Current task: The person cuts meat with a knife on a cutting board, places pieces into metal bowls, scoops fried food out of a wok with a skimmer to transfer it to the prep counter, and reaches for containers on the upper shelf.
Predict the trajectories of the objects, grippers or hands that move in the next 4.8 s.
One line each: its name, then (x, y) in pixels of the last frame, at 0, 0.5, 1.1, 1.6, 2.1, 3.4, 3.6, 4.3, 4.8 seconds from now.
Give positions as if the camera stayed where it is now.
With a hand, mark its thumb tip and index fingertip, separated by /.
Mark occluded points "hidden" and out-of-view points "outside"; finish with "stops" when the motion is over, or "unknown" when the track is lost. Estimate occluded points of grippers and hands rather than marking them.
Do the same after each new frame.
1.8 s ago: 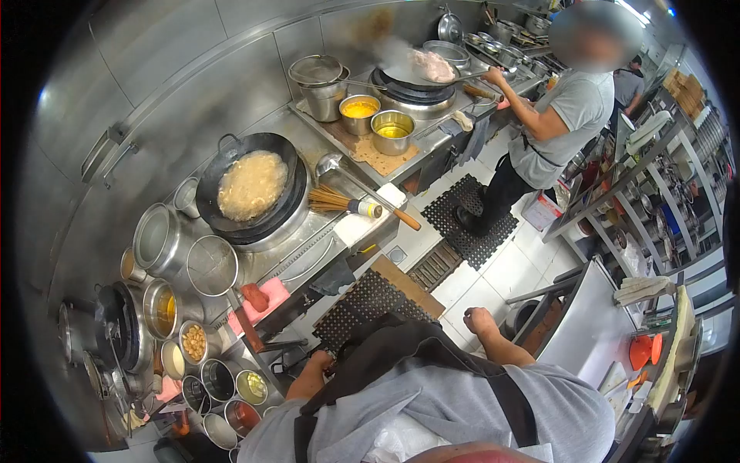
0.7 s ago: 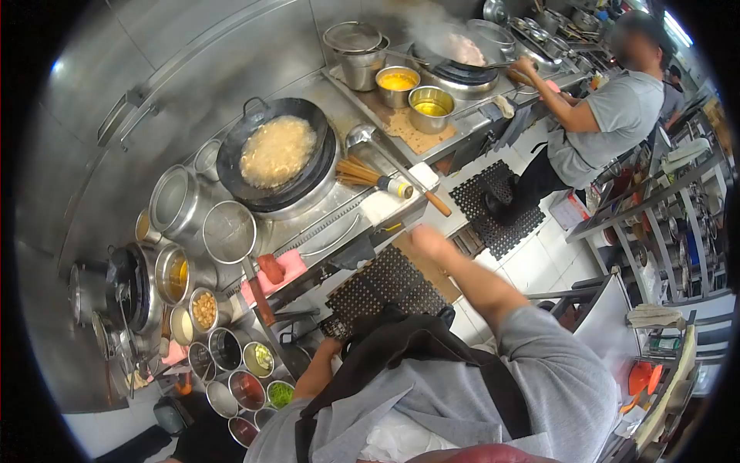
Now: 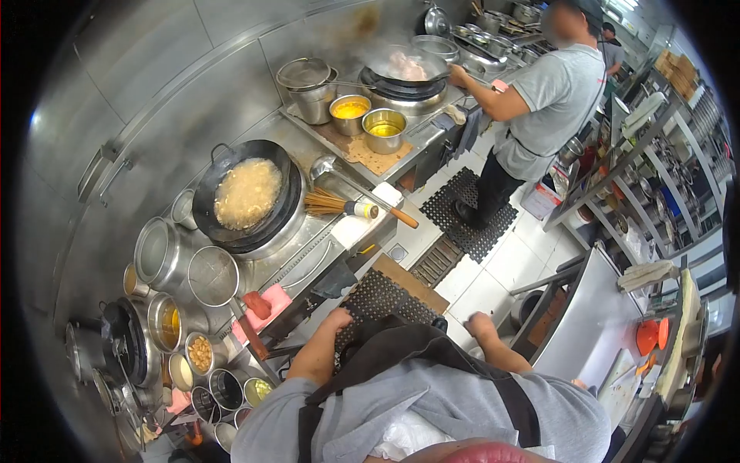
fine mesh skimmer with metal handle: (304, 74) (304, 74) (304, 74) (304, 74) (304, 74) (304, 74) (305, 69) (254, 162) (223, 172)
left hand: (351, 324)/(350, 319) (334, 353)/(332, 354) (298, 312)/(299, 311) (384, 304)/(383, 310) (362, 334)/(360, 339) (352, 358)/(350, 361) (359, 364)/(356, 367) (357, 369)/(354, 370) (357, 396)/(356, 393)
right hand: (466, 324)/(471, 326) (481, 320)/(487, 321) (459, 304)/(461, 305) (487, 385)/(487, 383) (463, 292)/(467, 296) (343, 95)/(343, 93) (323, 99)/(327, 102) (296, 193)/(294, 190) (299, 198)/(293, 194)

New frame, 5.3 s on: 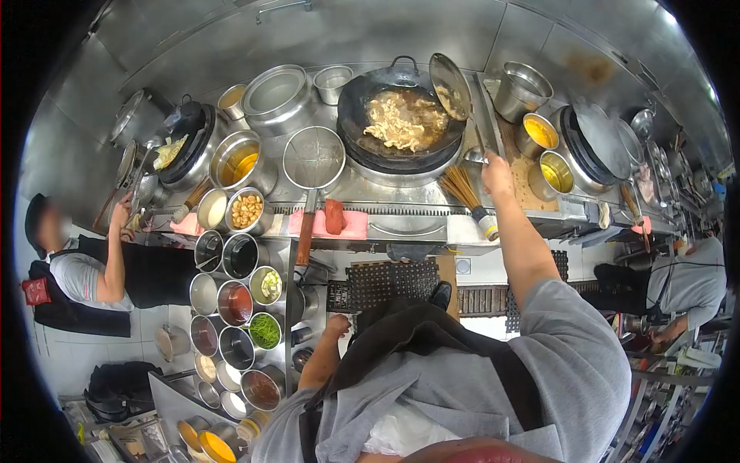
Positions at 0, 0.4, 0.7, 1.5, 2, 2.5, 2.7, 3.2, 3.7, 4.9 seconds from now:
fine mesh skimmer with metal handle: (451, 88) (406, 102) (408, 75) (448, 85) (493, 73) (477, 70) (425, 91) (422, 119) stops
left hand: (346, 329)/(345, 327) (347, 353)/(346, 352) (348, 339)/(346, 338) (353, 323)/(353, 322) (366, 302)/(364, 302) (354, 318)/(352, 317) (352, 316)/(351, 316) (342, 325)/(342, 324) (386, 291)/(385, 291) (483, 316)/(481, 314)
right hand: (485, 165)/(483, 156) (432, 161)/(430, 157) (470, 160)/(466, 150) (499, 171)/(495, 161) (520, 153)/(519, 145) (516, 163)/(513, 153) (488, 165)/(485, 150) (509, 263)/(514, 255) (533, 331)/(535, 335) (463, 394)/(463, 393)

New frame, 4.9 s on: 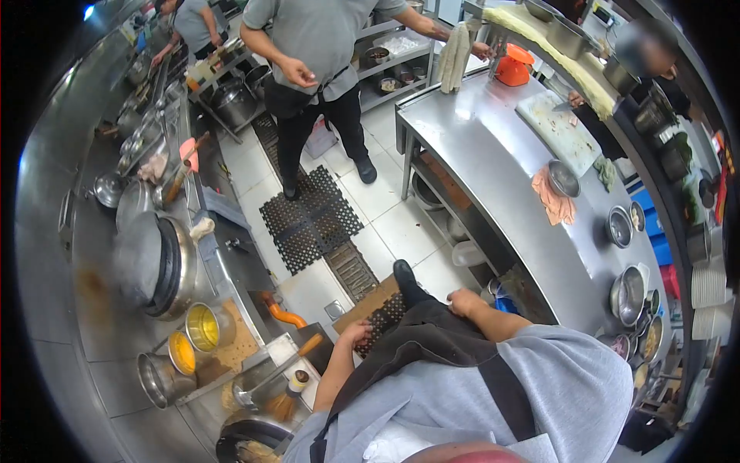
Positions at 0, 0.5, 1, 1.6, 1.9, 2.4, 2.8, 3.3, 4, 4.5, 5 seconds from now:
large steel cleaver knife: hidden hidden hidden hidden hidden hidden hidden hidden hidden (502, 52) (392, 13)
left hand: (372, 328)/(371, 324) (379, 336)/(380, 337) (344, 288)/(350, 295) (357, 308)/(357, 314) (366, 316)/(366, 319) (363, 336)/(363, 338) (384, 271)/(385, 276) (417, 188)/(417, 185) (435, 52)/(437, 53) (504, 55)/(502, 54) (378, 7)/(377, 13)
right hand: (455, 301)/(453, 297) (447, 256)/(447, 253) (362, 187)/(360, 185) (408, 210)/(406, 209) (414, 227)/(413, 223) (492, 251)/(489, 246) (521, 201)/(519, 198) (517, 160)/(516, 159) (469, 127)/(484, 116) (467, 109)/(478, 120) (468, 111)/(476, 106)

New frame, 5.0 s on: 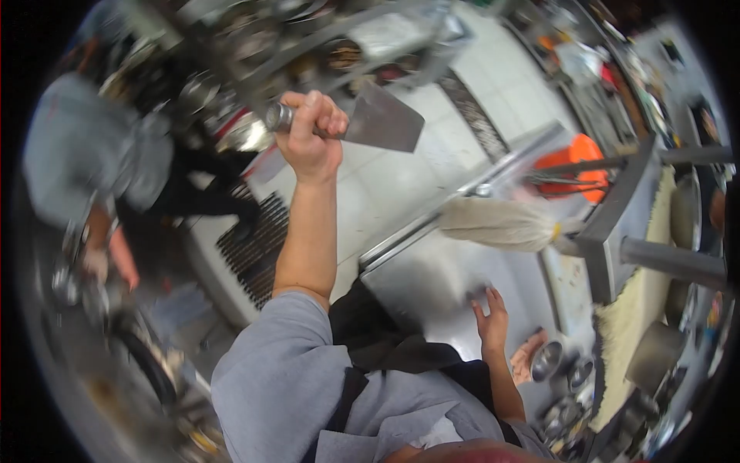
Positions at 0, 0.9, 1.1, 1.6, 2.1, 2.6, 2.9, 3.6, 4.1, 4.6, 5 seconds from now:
large steel cleaver knife: (358, 119) (310, 378) (294, 383) (240, 427) (220, 390) (153, 326) (128, 315) (120, 280) (116, 274) (115, 271) (103, 271)
large pale pink piece of meat: (100, 283) (100, 283) (100, 283) (100, 283) (100, 283) (100, 283) (100, 283) (107, 273) (110, 272) stops
left hand: (313, 98)/(312, 118) (286, 450)/(271, 439) (260, 414)/(253, 405) (250, 438)/(241, 427) (213, 427)/(204, 417) (130, 390)/(125, 389) (90, 375)/(87, 372) (84, 267)/(85, 266) (87, 266)/(88, 266) (94, 289)/(92, 289) (105, 295)/(103, 297)
right hand: (470, 306)/(485, 289) (325, 386)/(331, 389) (319, 392)/(327, 389) (258, 430)/(258, 422) (237, 393)/(241, 386) (163, 328)/(169, 323) (137, 320)/(143, 320) (119, 277)/(121, 274) (114, 267)/(115, 266) (115, 266)/(118, 264) (103, 272)/(108, 271)

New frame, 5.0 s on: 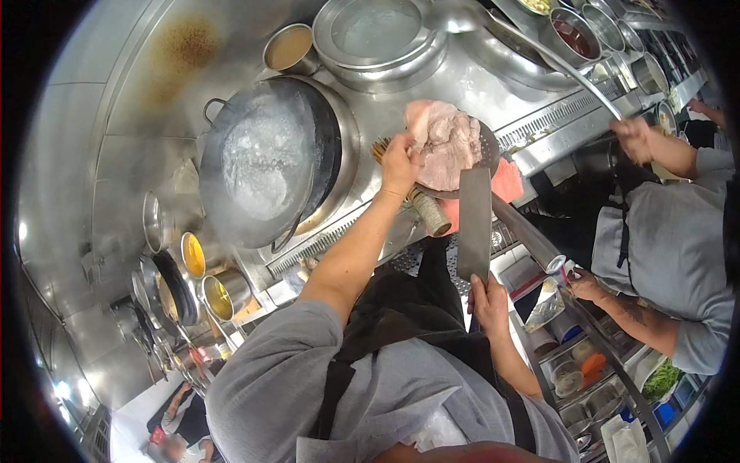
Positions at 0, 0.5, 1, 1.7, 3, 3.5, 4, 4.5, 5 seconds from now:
large steel cleaver knife: (474, 231) (471, 182) (481, 195) (486, 211) (446, 136) (424, 124) (456, 144) (466, 145) (477, 151)
large pale pink piece of meat: (444, 144) (436, 133) (434, 130) (437, 135) (412, 114) (419, 120) (414, 121) (416, 123) (420, 124)
left hand: (412, 149)/(408, 137) (406, 96)/(408, 80) (389, 103)/(388, 95) (406, 88)/(404, 78) (374, 81)/(373, 79) (366, 99)/(361, 101) (388, 133)/(368, 110) (406, 129)/(384, 112) (386, 129)/(369, 103)
right hand: (475, 278)/(473, 286) (473, 228)/(470, 237) (481, 241)/(479, 249) (487, 255)/(483, 262) (462, 183)/(462, 186) (446, 162)/(451, 163) (476, 182)/(478, 185) (485, 186)/(486, 188) (493, 191)/(493, 193)

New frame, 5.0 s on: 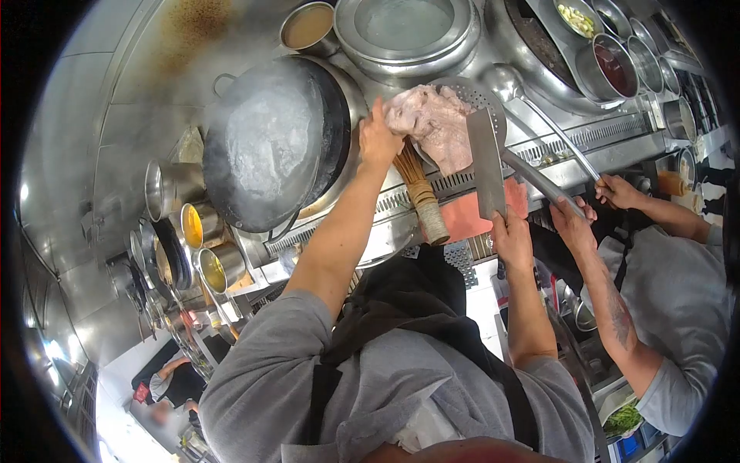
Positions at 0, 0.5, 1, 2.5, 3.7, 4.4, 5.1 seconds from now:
large steel cleaver knife: (488, 171) (511, 200) (517, 190) (454, 161) (462, 163) (434, 133) (417, 115)
large pale pink piece of meat: (435, 125) (449, 122) (461, 115) (456, 132) (471, 151) (459, 152) (453, 148)
left hand: (398, 130)/(384, 100) (442, 73)/(443, 69) (425, 77)/(431, 90) (400, 148)/(384, 125) (411, 139)/(423, 126) (404, 135)/(411, 124) (396, 136)/(404, 126)
right hand: (496, 215)/(495, 216) (508, 245)/(507, 249) (513, 236)/(512, 237) (477, 207)/(482, 208) (475, 209)/(473, 212) (448, 175)/(448, 179) (434, 161)/(435, 159)

